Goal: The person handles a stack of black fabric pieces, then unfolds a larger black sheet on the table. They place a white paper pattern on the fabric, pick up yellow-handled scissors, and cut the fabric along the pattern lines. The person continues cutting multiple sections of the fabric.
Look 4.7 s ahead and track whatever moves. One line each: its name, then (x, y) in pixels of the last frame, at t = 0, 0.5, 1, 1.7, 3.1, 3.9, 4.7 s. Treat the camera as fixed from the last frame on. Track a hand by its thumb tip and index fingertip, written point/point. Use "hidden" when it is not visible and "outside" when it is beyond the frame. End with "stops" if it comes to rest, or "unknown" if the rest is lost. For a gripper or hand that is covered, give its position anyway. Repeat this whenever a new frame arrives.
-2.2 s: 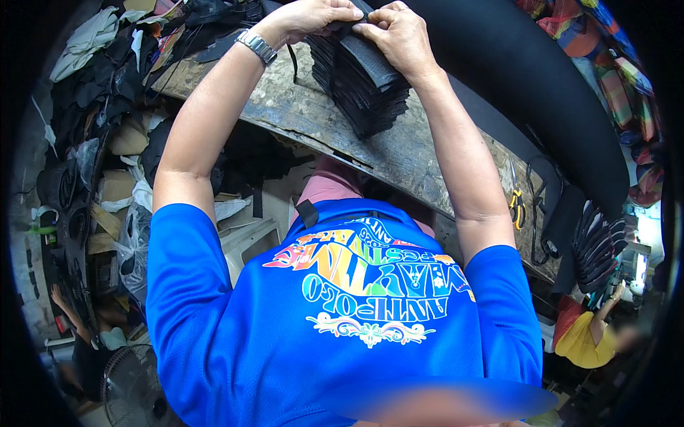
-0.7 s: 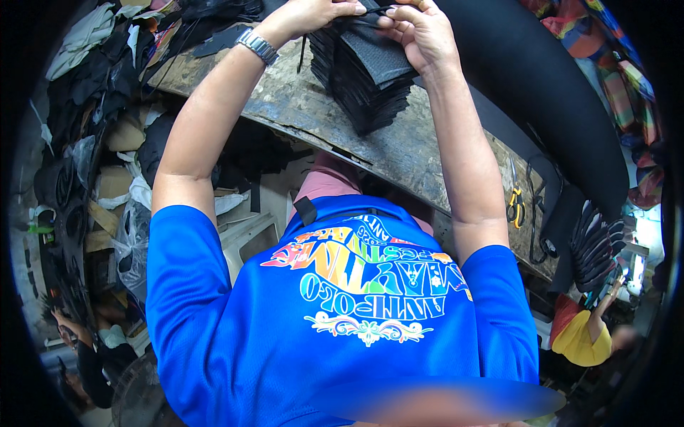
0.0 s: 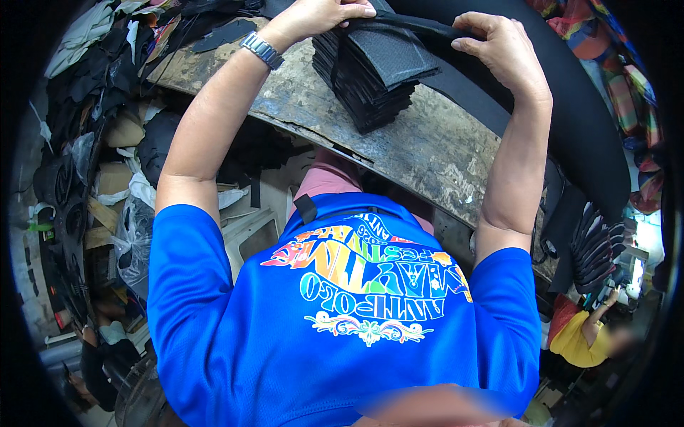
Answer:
black fabric tie strip: (395, 19) (416, 7) (370, 21) (369, 25) (376, 30) (384, 35) (373, 28)
left hand: (369, 10)/(364, 19) (362, 9)/(356, 18) (358, 12)/(355, 19) (326, 34)/(322, 29) (360, 20)/(367, 24) (366, 32)/(363, 5) (348, 11)/(351, 12)
right hand: (455, 36)/(456, 19) (481, 16)/(486, 19) (379, 28)/(385, 24) (425, 17)/(424, 23) (383, 10)/(385, 19) (397, 25)/(405, 46) (397, 5)/(391, 10)

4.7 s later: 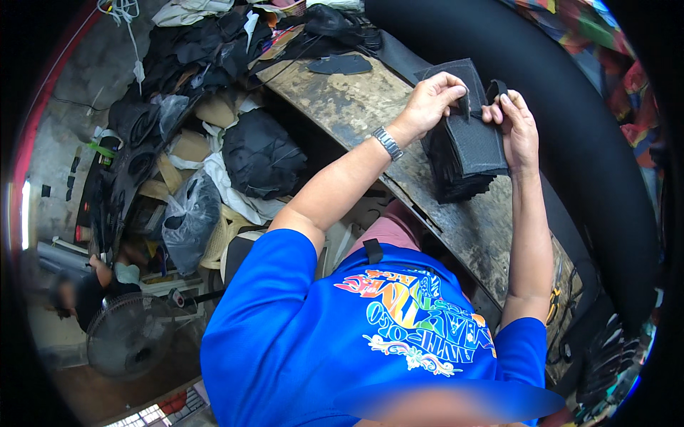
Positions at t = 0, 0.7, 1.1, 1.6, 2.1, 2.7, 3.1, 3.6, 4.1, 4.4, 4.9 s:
black fabric tie strip: (479, 110) (481, 119) (476, 113) (473, 112) (471, 114) (478, 106) (472, 109) (470, 109) (475, 110) (475, 113) (456, 108)
left hand: (461, 87)/(464, 88) (465, 103)/(461, 102) (467, 108)/(465, 101) (465, 120)/(469, 99) (462, 111)/(466, 106) (474, 102)/(475, 97) (472, 100)/(463, 77) (472, 104)/(471, 96) (469, 105)/(463, 110) (467, 105)/(463, 110) (420, 98)/(419, 97)
right hand: (503, 94)/(497, 97) (548, 97)/(543, 86) (450, 47)/(453, 27) (478, 113)/(476, 101) (475, 113)/(475, 108) (477, 107)/(475, 97) (480, 107)/(495, 77) (473, 106)/(470, 100) (481, 108)/(485, 107) (478, 113)/(483, 108) (494, 123)/(501, 116)

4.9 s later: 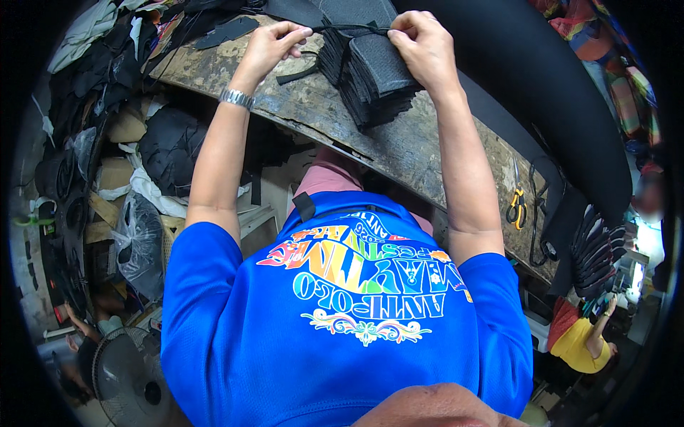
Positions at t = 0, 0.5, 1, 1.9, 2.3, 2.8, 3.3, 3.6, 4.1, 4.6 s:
stack of black fabric pieces: (366, 59) (366, 59) (366, 59) (359, 63) (397, 69) (412, 85) (421, 77) (482, 107) (539, 209) (560, 292)
black fabric tie strip: (344, 29) (342, 42) (340, 37) (340, 37) (400, 47) (415, 67) (428, 66) (509, 96) (561, 238) (560, 299)
left hand: (307, 34)/(307, 34) (304, 108)/(309, 101) (277, 96)/(274, 88) (311, 55)/(326, 57) (328, 52)/(336, 56) (366, 77)/(379, 80) (357, 70)/(371, 74) (397, 80)/(408, 80) (519, 186)/(527, 167) (485, 210)/(493, 207)
right hand: (394, 33)/(400, 25) (497, 184)/(503, 181) (501, 196)/(509, 193) (372, 80)/(393, 44) (412, 115)/(442, 82) (400, 157)/(433, 114) (397, 157)/(454, 111) (447, 159)/(527, 154) (544, 258)/(552, 248) (546, 319)/(549, 311)

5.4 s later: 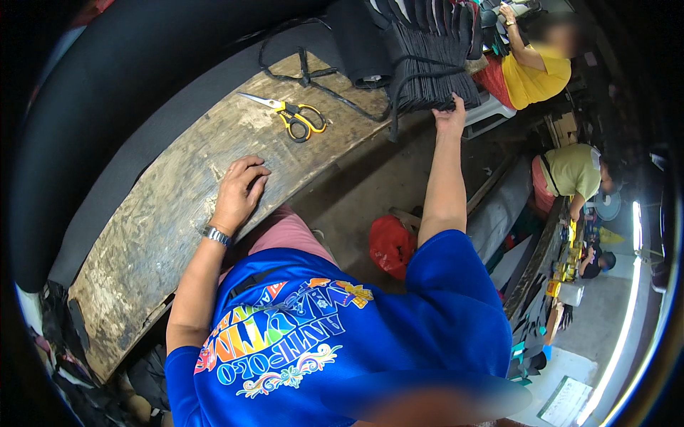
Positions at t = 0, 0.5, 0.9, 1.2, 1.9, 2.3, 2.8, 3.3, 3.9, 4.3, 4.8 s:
stack of black fabric pieces: (430, 73) (442, 54) (439, 55) (440, 49) (431, 51) (426, 51) (429, 53) (430, 51) (433, 50) (436, 47) (422, 44)
black fabric tie strip: (427, 70) (455, 54) (457, 53) (451, 46) (433, 66) (435, 65) (430, 67) (433, 68) (438, 64) (439, 64) (424, 70)
right hand: (451, 94)/(459, 92) (475, 76)/(492, 63) (481, 74)/(492, 66) (479, 56)/(486, 48) (450, 44)/(465, 34) (450, 41)/(456, 27) (443, 50)/(478, 37) (448, 52)/(471, 34) (461, 29)/(471, 23) (448, 41)/(476, 29) (431, 49)/(463, 38)

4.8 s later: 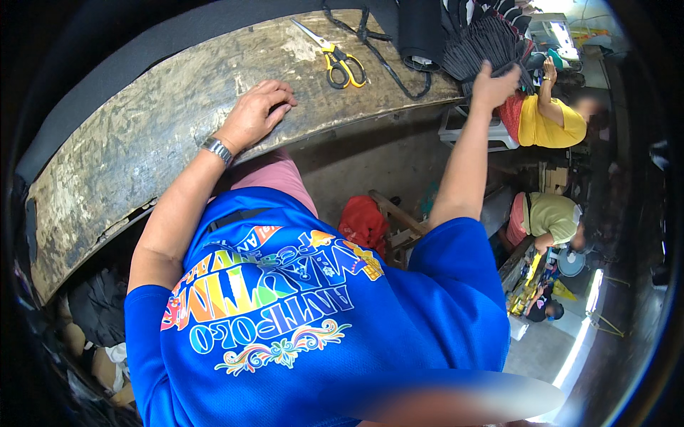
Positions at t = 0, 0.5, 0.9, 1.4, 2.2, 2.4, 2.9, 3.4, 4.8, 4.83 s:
stack of black fabric pieces: (483, 53) (473, 67) stops
black fabric tie strip: (473, 75) (489, 76) (489, 76) hidden hidden hidden hidden hidden hidden hidden
long black fabric sheet with chalk outlines: (421, 32) (422, 22) (318, 40) (127, 151) (172, 88) (182, 95) (158, 116) (148, 127) (122, 159) (123, 156)
left hand: (286, 108)/(289, 103) (247, 136)/(252, 126) (165, 153)/(165, 135) (166, 155)/(158, 138) (184, 154)/(166, 120) (144, 185)/(119, 162) (109, 214)/(98, 189) (100, 222)/(77, 206) (79, 251)/(57, 244) (85, 242)/(61, 237)
right hand: (481, 61)/(513, 64) (420, 39)/(450, 31) (342, 61)/(351, 37) (187, 155)/(164, 102) (244, 69)/(229, 69) (274, 74)/(248, 86) (246, 91)/(245, 113) (278, 76)/(279, 92) (186, 126)/(180, 97) (186, 126)/(178, 93)

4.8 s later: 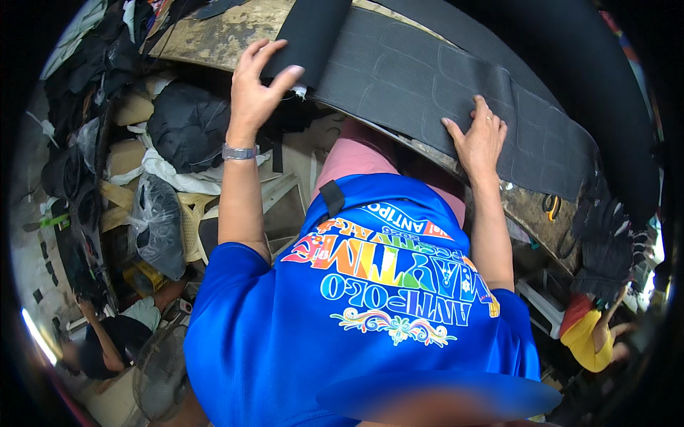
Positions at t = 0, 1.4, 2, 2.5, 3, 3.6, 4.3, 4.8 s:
long black fabric sheet with chalk outlines: (427, 88) (458, 89) (521, 111) stops
folded white cloth: hidden (342, 41) (345, 37) (356, 39) (440, 84) (433, 80) stops
left hand: (293, 76)/(280, 44) (270, 51)/(253, 48) (368, 91)/(361, 62) (305, 47)/(303, 35) (391, 79)/(375, 50) (436, 111)/(438, 83) (440, 107)/(439, 95) (450, 116)/(450, 105)
right hand: (452, 120)/(471, 99) (548, 145)/(565, 124) (380, 37)/(391, 48) (387, 52)/(402, 29) (490, 131)/(516, 114) (466, 118)/(494, 94) (468, 110)/(469, 102) (465, 105)/(471, 97)

